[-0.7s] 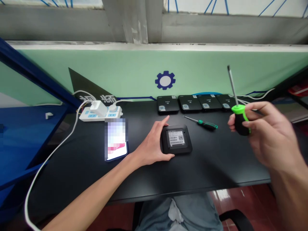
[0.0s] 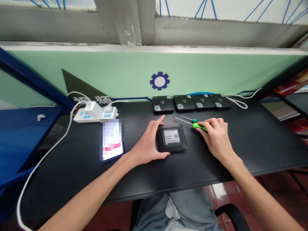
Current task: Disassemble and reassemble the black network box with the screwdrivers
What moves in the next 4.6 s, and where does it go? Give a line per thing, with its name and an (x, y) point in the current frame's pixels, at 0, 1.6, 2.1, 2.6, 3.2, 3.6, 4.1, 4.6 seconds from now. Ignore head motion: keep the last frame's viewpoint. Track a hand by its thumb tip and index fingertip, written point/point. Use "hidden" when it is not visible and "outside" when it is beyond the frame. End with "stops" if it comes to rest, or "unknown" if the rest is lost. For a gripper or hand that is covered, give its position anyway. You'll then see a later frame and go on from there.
black network box: (172, 139) (172, 131) (167, 133) (165, 132) (163, 131) (163, 130) (163, 131) (165, 129)
left hand: (169, 153)/(166, 115) (164, 140)/(152, 108) (150, 118)/(166, 115) (148, 117)/(165, 115) (147, 116)/(163, 113) (148, 116)/(163, 113) (148, 116)/(163, 113) (151, 121)/(159, 123)
right hand: (199, 128)/(197, 126) (175, 127)/(168, 127) (177, 113)/(164, 121) (177, 118)/(169, 120) (173, 122)/(165, 121) (172, 123)/(167, 125) (174, 120)/(172, 126) (175, 120)/(175, 123)

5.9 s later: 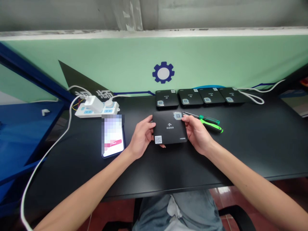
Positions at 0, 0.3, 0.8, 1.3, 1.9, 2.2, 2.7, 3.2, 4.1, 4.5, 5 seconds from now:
black network box: (170, 127) (170, 128) (170, 130) (174, 136) (165, 129) (164, 130) (164, 123) (170, 126) (174, 128) (173, 129) (172, 132)
left hand: (159, 123)/(160, 122) (161, 126)/(164, 119) (168, 129)/(164, 118) (174, 142)/(174, 130) (170, 136)/(156, 114) (169, 137)/(159, 114) (164, 124)/(152, 114) (171, 130)/(169, 120) (162, 121)/(165, 115) (163, 121)/(164, 113) (177, 145)/(165, 113)
right hand: (180, 120)/(182, 122) (180, 119)/(183, 122) (183, 115)/(182, 122) (196, 105)/(178, 124) (182, 117)/(176, 123) (182, 118)/(176, 127) (168, 135)/(173, 117) (174, 127)/(179, 119) (180, 120)/(181, 122) (181, 125)/(182, 122) (179, 125)/(181, 121)

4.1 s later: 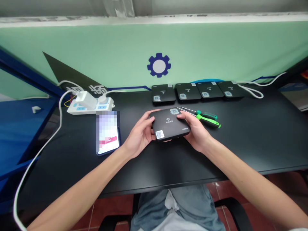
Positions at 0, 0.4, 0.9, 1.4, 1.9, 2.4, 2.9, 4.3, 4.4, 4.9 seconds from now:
black network box: (170, 124) (169, 125) (169, 129) (169, 129) (167, 127) (162, 141) (167, 129) (172, 138) stops
left hand: (158, 117)/(161, 110) (159, 117)/(160, 109) (173, 141)/(161, 109) (173, 150)/(166, 107) (173, 146)/(163, 105) (178, 161)/(152, 103) (172, 148)/(167, 111) (172, 154)/(172, 117) stops
right hand: (176, 116)/(178, 118) (178, 121)/(178, 118) (176, 121)/(177, 117) (175, 121)/(179, 117) (177, 114)/(175, 116) (167, 121)/(165, 118) (171, 115)/(170, 111) (204, 123)/(203, 119) (204, 124)/(203, 120) (205, 127)/(202, 122)

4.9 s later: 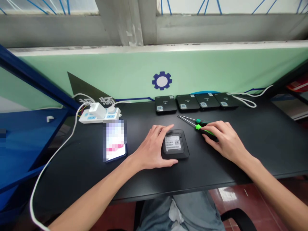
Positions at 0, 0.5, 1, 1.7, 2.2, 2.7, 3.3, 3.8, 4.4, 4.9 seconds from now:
large lime-green and black screwdriver: (199, 128) (201, 127) (226, 136) (212, 128) (198, 127) (191, 126) (190, 127) (189, 126) (189, 125) (190, 121)
right hand: (205, 134)/(203, 129) (210, 135)/(204, 128) (236, 132)/(238, 124) (215, 122)/(220, 114) (198, 125)/(199, 116) (184, 120)/(201, 121) (180, 114)/(212, 128) (186, 123)/(202, 124) (191, 116)/(202, 124) (190, 126)/(187, 118)

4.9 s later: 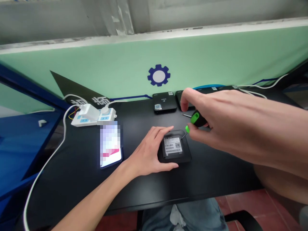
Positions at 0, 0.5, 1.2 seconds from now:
right hand: (192, 131)/(188, 120) (198, 127)/(201, 128) (189, 129)/(189, 124)

